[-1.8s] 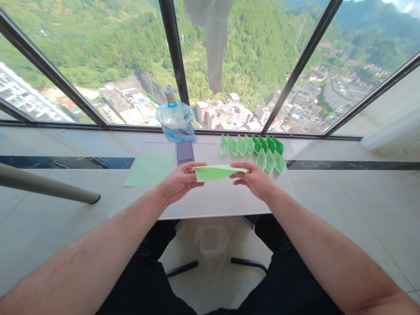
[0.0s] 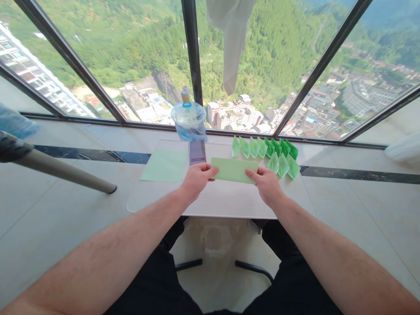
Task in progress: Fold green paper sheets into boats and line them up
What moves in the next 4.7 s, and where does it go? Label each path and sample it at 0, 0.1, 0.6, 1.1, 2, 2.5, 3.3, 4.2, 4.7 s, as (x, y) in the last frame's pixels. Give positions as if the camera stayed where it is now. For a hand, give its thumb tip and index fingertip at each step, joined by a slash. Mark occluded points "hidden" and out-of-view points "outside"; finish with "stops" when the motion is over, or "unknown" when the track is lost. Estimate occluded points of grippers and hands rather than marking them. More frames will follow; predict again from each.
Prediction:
folded light green paper sheet: (234, 171) (234, 171) (232, 170) (240, 197) (240, 194) (228, 192) (232, 173) (232, 168) (229, 185)
left hand: (222, 168)/(218, 172) (222, 168)/(218, 172) (221, 167)/(217, 172) (230, 185)/(219, 190) (230, 169)/(226, 175) (228, 166)/(225, 172) (230, 168)/(225, 173) (219, 164)/(218, 168) (229, 179)/(225, 185)
right hand: (246, 170)/(244, 170) (246, 170)/(244, 170) (247, 168)/(250, 175) (235, 182)/(235, 181) (239, 171)/(242, 176) (238, 175)/(240, 177) (246, 164)/(250, 168) (248, 162)/(251, 166) (231, 181)/(233, 185)

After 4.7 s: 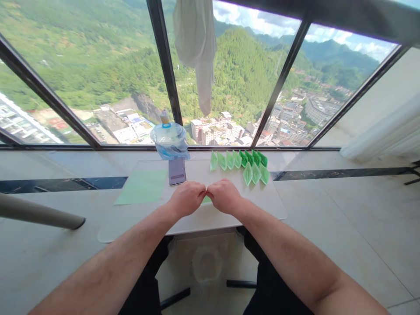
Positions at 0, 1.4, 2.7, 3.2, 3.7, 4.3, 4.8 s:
left hand: (207, 192)/(203, 199) (190, 191)/(193, 188) (204, 205)/(203, 199) (204, 205)/(206, 199) (205, 205)/(206, 203) stops
right hand: (208, 194)/(211, 198) (213, 189)/(216, 192) (213, 202)/(206, 200) stops

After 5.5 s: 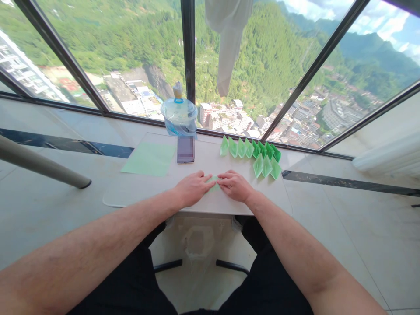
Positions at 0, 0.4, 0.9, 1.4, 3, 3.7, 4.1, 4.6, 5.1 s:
left hand: (209, 188)/(214, 184) (209, 188)/(214, 184) (208, 187)/(212, 186) (206, 189)/(212, 186) (213, 192)/(214, 191) (213, 196)/(212, 193) unknown
right hand: (220, 185)/(215, 186) (220, 184)/(215, 186) (227, 186)/(221, 184) (218, 186)/(216, 178) (225, 216)/(219, 198) (226, 200)/(221, 201) (233, 192)/(230, 194) (234, 182)/(234, 184) (233, 181)/(231, 181)

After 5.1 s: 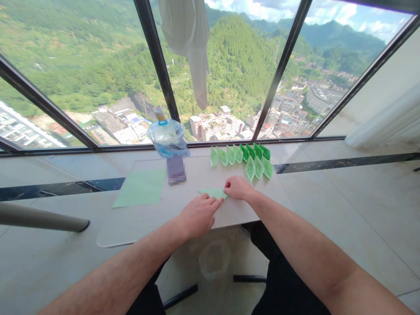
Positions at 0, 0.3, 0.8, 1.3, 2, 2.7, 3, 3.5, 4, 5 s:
left hand: (213, 218)/(222, 204) (214, 218)/(222, 204) (213, 218)/(223, 200) (214, 219)/(222, 201) (213, 219)/(222, 201) (213, 219)/(222, 200) (209, 214)/(219, 203) (209, 214)/(219, 202) (208, 202)/(206, 193) (208, 205)/(205, 198)
right hand: (227, 191)/(226, 191) (226, 191)/(226, 191) (226, 191)/(225, 192) (226, 191)/(226, 192) (227, 193)/(232, 185) (225, 192)/(226, 194) (221, 202)/(226, 193) (231, 189)/(232, 188) (219, 197)/(216, 187) (219, 200)/(214, 193)

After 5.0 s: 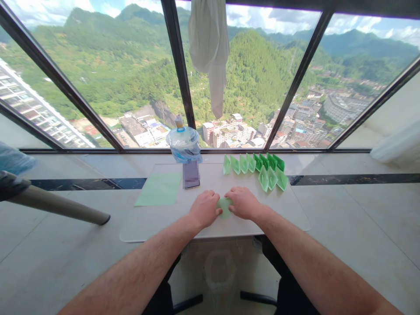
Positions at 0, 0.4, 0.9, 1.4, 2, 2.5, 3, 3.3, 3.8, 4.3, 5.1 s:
left hand: (221, 211)/(218, 204) (220, 211)/(218, 204) (216, 206)/(219, 204) (210, 207)/(218, 208) (212, 207)/(216, 206) (221, 212)/(220, 209) (219, 207)/(220, 207) (218, 206)/(219, 209) (217, 207)/(221, 205) (217, 209)/(219, 210) (217, 214)/(221, 204)
right hand: (231, 208)/(226, 200) (230, 207)/(227, 202) (230, 203)/(228, 203) (231, 203)/(229, 205) (232, 202)/(231, 205) (232, 204)/(231, 207) (232, 204)/(230, 206) (232, 205)/(230, 207) (232, 206)/(228, 206) (232, 207)/(230, 209) (233, 209)/(229, 204)

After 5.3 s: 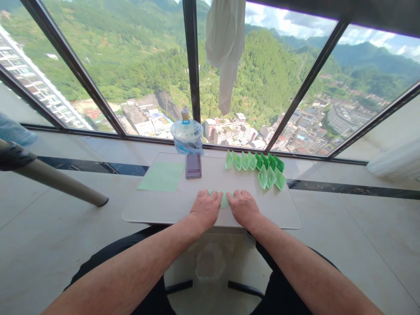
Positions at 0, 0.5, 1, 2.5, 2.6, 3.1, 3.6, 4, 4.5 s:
left hand: (218, 204)/(222, 194) (220, 206)/(219, 193) (219, 207)/(214, 194) (220, 195)/(219, 192) (218, 198)/(219, 195) (211, 193)/(214, 194) (209, 193)/(218, 192) (219, 195)/(221, 194) (214, 193)/(218, 196)

